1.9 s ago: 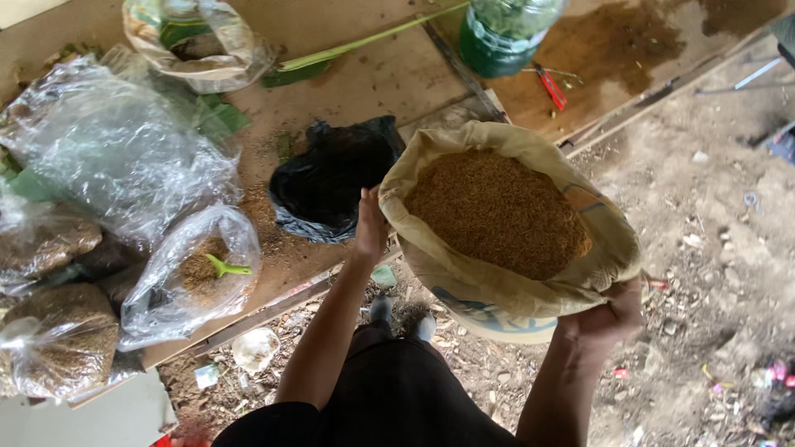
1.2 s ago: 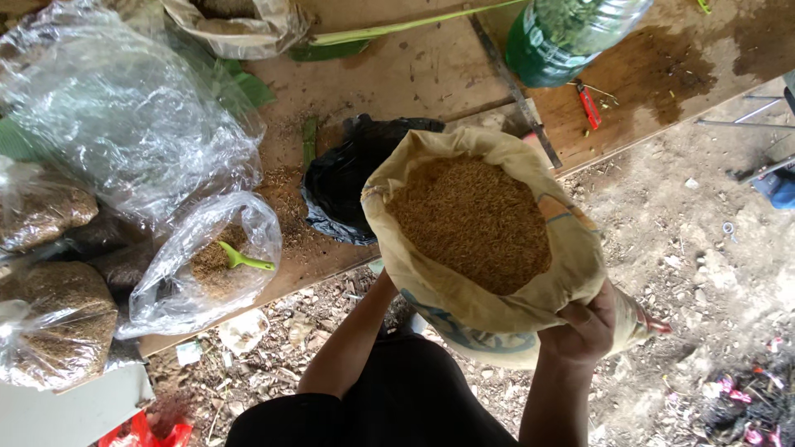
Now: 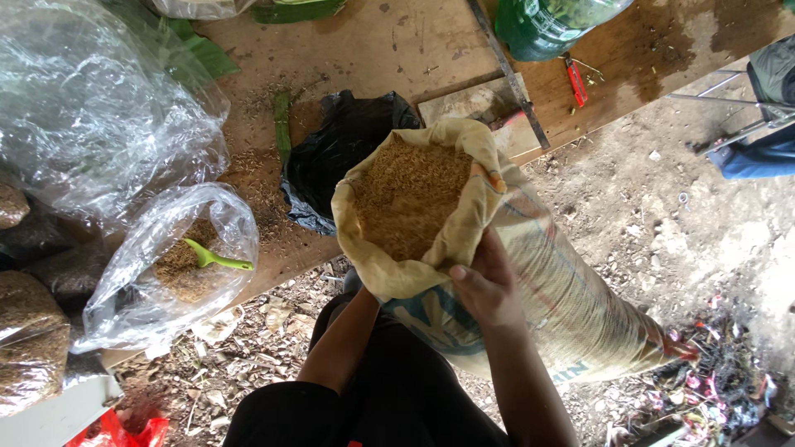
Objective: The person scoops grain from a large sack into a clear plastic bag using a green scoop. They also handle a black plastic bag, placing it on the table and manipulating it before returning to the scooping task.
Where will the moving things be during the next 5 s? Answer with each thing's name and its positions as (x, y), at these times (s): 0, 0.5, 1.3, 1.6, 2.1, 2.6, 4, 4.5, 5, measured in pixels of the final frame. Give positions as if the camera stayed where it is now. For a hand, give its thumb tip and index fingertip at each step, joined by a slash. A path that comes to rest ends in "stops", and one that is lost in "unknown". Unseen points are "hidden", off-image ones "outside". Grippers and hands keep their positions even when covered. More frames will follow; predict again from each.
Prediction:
large woven grain sack: (478, 255) (461, 244) (460, 247) (457, 245) (457, 241) (458, 239) (454, 225) (448, 223) (433, 215)
left hand: (408, 251)/(359, 211) (400, 251)/(361, 211) (400, 256)/(372, 213) (397, 255)/(372, 213) (394, 253)/(375, 212) (391, 258)/(376, 214) (391, 257)/(387, 212) (391, 253)/(391, 208) (385, 241)/(388, 196)
right hand: (457, 273)/(460, 213) (426, 250)/(429, 195) (415, 238)/(426, 185) (406, 238)/(416, 182) (403, 238)/(409, 183) (400, 239)/(407, 187) (385, 231)/(391, 175) (389, 236)/(389, 178) (412, 237)/(406, 193)

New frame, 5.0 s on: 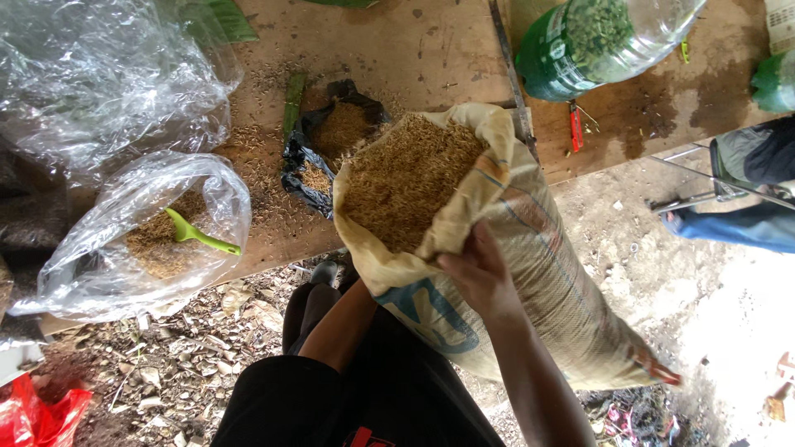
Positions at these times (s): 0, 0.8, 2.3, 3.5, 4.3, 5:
large woven grain sack: (478, 246) (538, 259) (515, 281) (465, 262) (418, 276) (418, 276)
black plastic bag: (330, 140) (330, 140) (330, 140) (330, 140) (330, 140) (329, 164)
left hand: (430, 269)/(434, 218) (405, 223)/(417, 220) (392, 271)/(390, 278) (375, 266)/(371, 275) (246, 182)/(230, 177) (258, 182)/(253, 180)
right hand: (444, 264)/(444, 216) (574, 318)/(572, 330) (498, 307)/(496, 292) (468, 294)/(479, 284) (358, 177)/(376, 148) (366, 165)/(361, 154)

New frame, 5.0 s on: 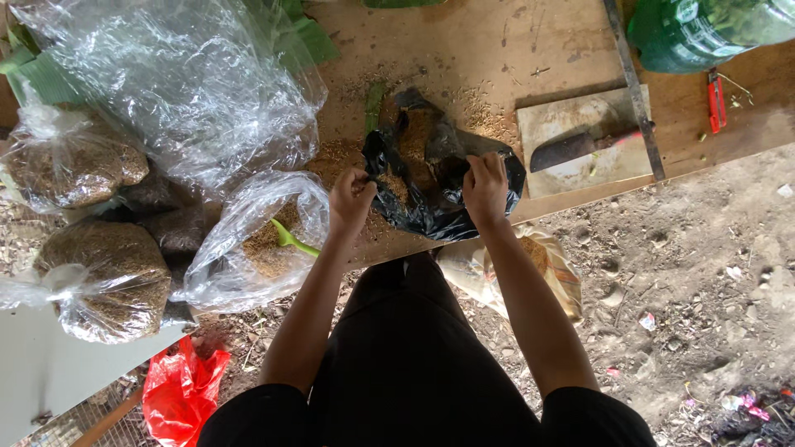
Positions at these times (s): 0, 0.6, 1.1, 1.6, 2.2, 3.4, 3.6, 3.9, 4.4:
black plastic bag: (437, 168) (437, 168) (443, 171) (446, 189) (438, 177) (422, 157) (420, 157) (425, 166) (430, 161)
left hand: (373, 184)/(368, 182) (364, 176)/(361, 173) (369, 176)/(364, 179) (380, 207)/(370, 194) (347, 179)/(352, 177) (412, 225)/(388, 154) (412, 220)/(391, 160) (411, 212)/(395, 172) (445, 195)/(414, 133)
right hand: (474, 169)/(470, 158) (497, 165)/(494, 146) (449, 194)/(470, 155) (466, 206)/(475, 171) (524, 151)/(519, 160) (459, 188)/(456, 156) (452, 204)/(458, 163) (456, 198)/(455, 178) (477, 131)/(485, 132)

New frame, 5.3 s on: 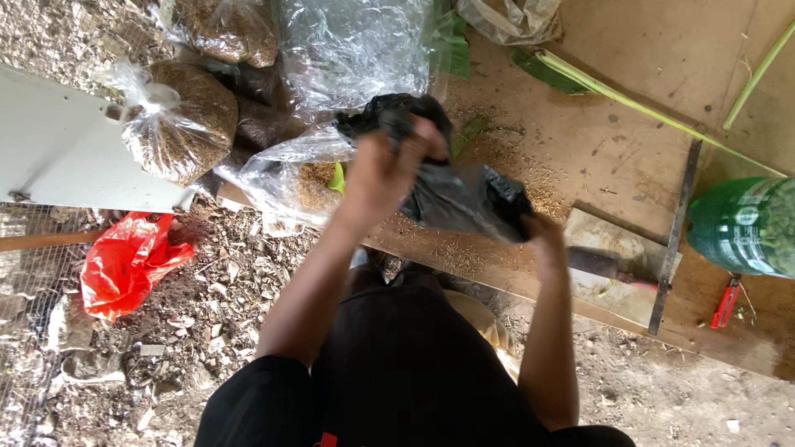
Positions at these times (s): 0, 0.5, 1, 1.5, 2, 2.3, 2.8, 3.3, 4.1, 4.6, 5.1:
black plastic bag: (445, 180) (435, 200) (397, 211) (349, 183) (260, 178) (277, 186) (272, 187) (269, 166) (239, 154) (219, 155) (193, 159)
left hand: (427, 128)/(435, 148) (254, 135)/(290, 154) (211, 165)/(242, 175) (266, 172)/(242, 196) (344, 182)/(326, 158) (325, 164)/(306, 144) (286, 157)/(263, 142) (215, 128)/(192, 110) (166, 111)/(138, 97) (123, 103)/(106, 104) (81, 103)/(72, 117)
right hand: (523, 217)/(517, 217) (609, 222)/(599, 206) (580, 221)/(580, 191) (442, 168)/(427, 151) (355, 157)/(349, 159) (414, 210)/(414, 234) (375, 217)/(381, 210) (364, 180)/(370, 174) (303, 101)/(299, 94) (275, 88)/(271, 76) (258, 89)/(252, 79)

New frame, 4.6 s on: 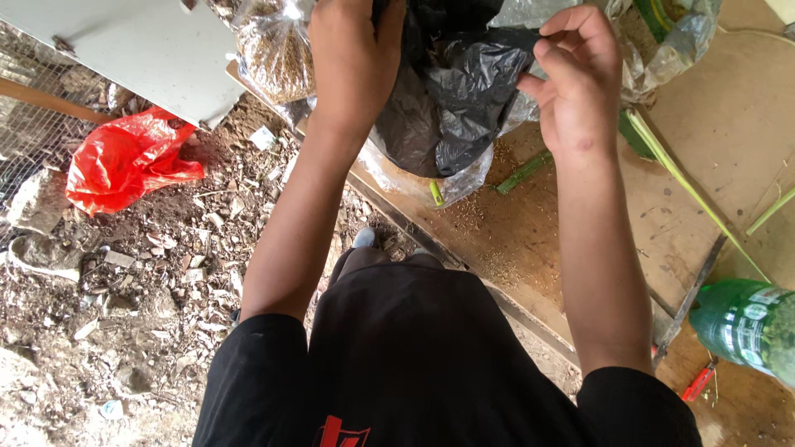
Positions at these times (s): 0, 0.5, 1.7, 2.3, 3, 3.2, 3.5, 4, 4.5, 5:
black plastic bag: (447, 87) (448, 80) (535, 153) (551, 234) (506, 264) (509, 275) (539, 275) (513, 257) (499, 251) (512, 251)
left hand: outside outside (525, 180)/(537, 157) (517, 248)/(520, 229) (487, 249)/(485, 245) (504, 267)/(505, 257) (545, 273)/(551, 244) (529, 255)/(523, 239) (506, 246)/(500, 240) (523, 248)/(519, 242)
right hand: (539, 47)/(552, 34) (554, 40)/(566, 28) (595, 184)/(556, 163) (566, 253)/(546, 237) (541, 274)/(539, 265) (520, 273)/(522, 254) (534, 269)/(528, 256) (517, 253)/(505, 241) (512, 241)/(493, 235) (510, 244)/(501, 234)

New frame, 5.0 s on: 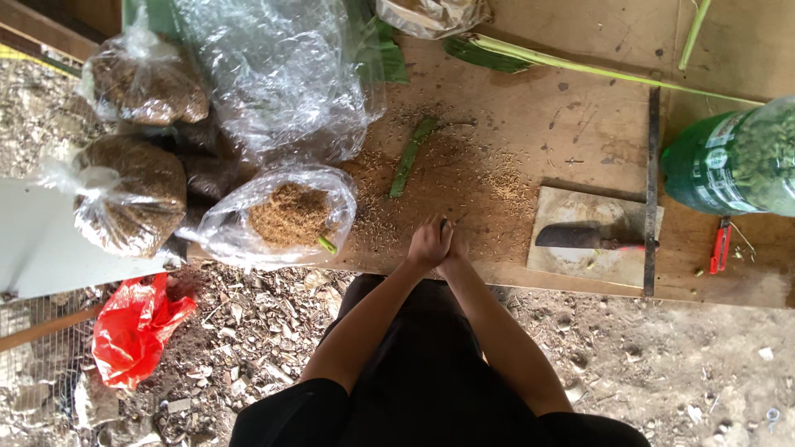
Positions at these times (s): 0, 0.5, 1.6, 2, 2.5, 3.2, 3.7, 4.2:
black plastic bag: (442, 231) (517, 175) (541, 71) stops
open clear plastic bag with grain: (278, 217) (278, 217) (299, 214) (298, 217) (290, 208) (287, 209) (278, 202) (269, 194)
green plastic scoop: (327, 245) (327, 245) (327, 245) (327, 245) (287, 210) (299, 203) (318, 174) (280, 163)
left hand: (449, 223)/(445, 217) (477, 167)/(466, 160) (301, 180)/(307, 172) (251, 241)/(208, 245) (235, 229)/(237, 224) (236, 215)/(239, 210) (216, 221)/(224, 213) (212, 214)/(213, 196)
right hand: (445, 218)/(434, 211) (543, 170)/(518, 174) (360, 181)/(376, 201) (335, 247)/(343, 221) (303, 222)/(300, 214) (330, 218)/(331, 206) (353, 188)/(354, 185) (327, 160)/(328, 166)

